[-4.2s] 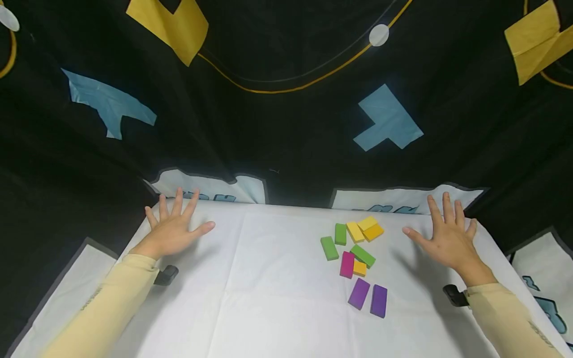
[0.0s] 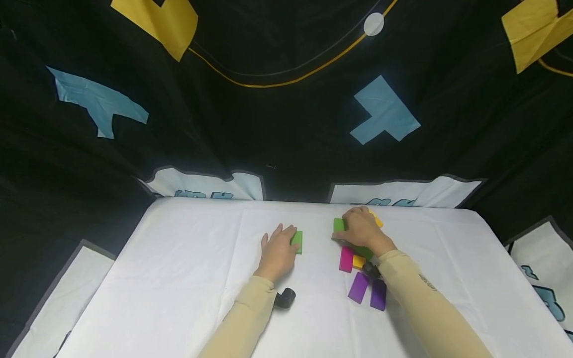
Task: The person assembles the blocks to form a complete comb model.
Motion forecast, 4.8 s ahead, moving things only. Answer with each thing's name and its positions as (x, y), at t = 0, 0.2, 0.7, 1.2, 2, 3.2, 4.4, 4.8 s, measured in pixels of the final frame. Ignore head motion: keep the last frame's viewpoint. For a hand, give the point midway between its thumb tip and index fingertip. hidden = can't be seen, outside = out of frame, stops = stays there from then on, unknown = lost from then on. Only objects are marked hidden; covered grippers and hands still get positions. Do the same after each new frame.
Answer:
green rectangular block: (338, 227) (338, 227) (334, 226) (330, 225) (317, 215) (296, 219) stops
right hand: (331, 227) (331, 227) (326, 226) (321, 224) (308, 214) (288, 218) stops

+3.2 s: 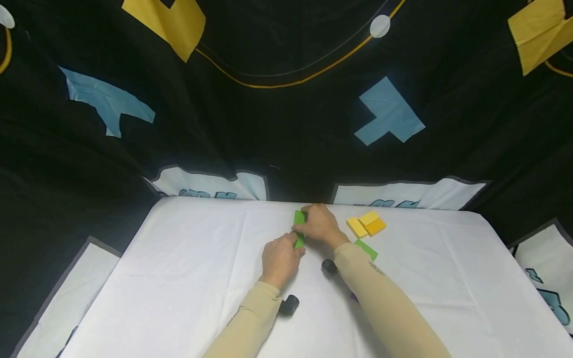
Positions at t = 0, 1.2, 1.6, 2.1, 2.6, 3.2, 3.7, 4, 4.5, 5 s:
left hand: (295, 245) (294, 243) (295, 243) (295, 241) (294, 240) (289, 230) (292, 224) (296, 223) (297, 228) (297, 229)
right hand: (291, 218) (293, 217) (293, 217) (293, 217) (293, 217) (308, 210) (342, 229) (348, 252) (350, 264) (345, 264)

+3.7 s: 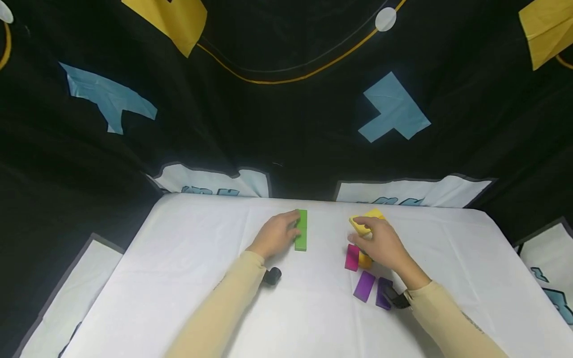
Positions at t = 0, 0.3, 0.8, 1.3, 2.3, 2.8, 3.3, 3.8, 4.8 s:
magenta rectangular block: (352, 258) (352, 258) (352, 258) (350, 257) (347, 257) (339, 254) (327, 255) (314, 259) (300, 261)
right hand: (345, 227) (351, 250) (353, 262) (348, 262) (337, 257) (330, 255) (317, 256) (304, 260) (289, 262)

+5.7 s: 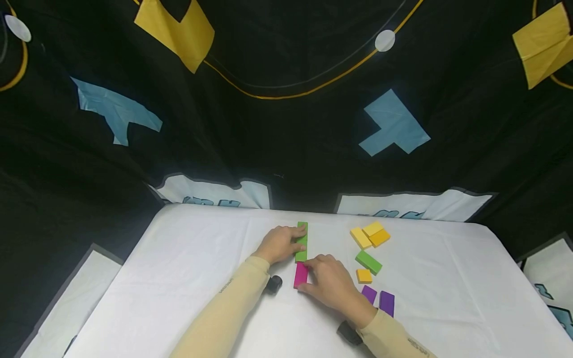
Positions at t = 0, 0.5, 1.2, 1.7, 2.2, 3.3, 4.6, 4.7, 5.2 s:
small yellow-orange square block: (364, 275) (364, 275) (364, 275) (364, 275) (364, 275) (364, 275) (356, 271) (353, 273) (337, 277)
right hand: (294, 275) (292, 274) (295, 275) (295, 275) (304, 269) (359, 274) (350, 270) (346, 271) (331, 277)

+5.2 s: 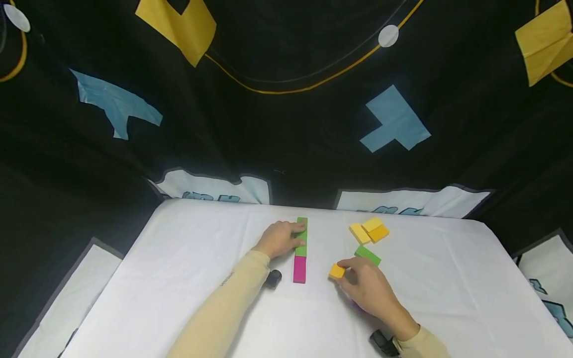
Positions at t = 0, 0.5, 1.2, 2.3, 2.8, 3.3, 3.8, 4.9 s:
small yellow-orange square block: (337, 272) (319, 279) (304, 289) (299, 292) (299, 293) (297, 294) (298, 289) (299, 288)
right hand: (331, 272) (314, 278) (298, 286) (296, 289) (296, 291) (292, 294) (293, 289) (293, 287)

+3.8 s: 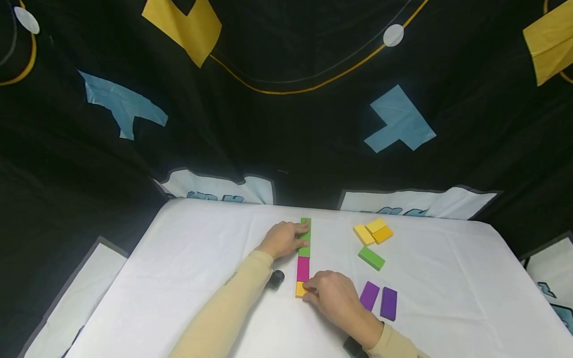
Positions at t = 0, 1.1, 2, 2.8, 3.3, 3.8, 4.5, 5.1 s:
purple rectangular block: (369, 296) (369, 296) (369, 296) (369, 296) (368, 295) (366, 292) (365, 293) (358, 291)
right hand: (297, 289) (296, 288) (348, 272) (366, 283) (356, 292) (355, 288) (355, 291) (349, 288)

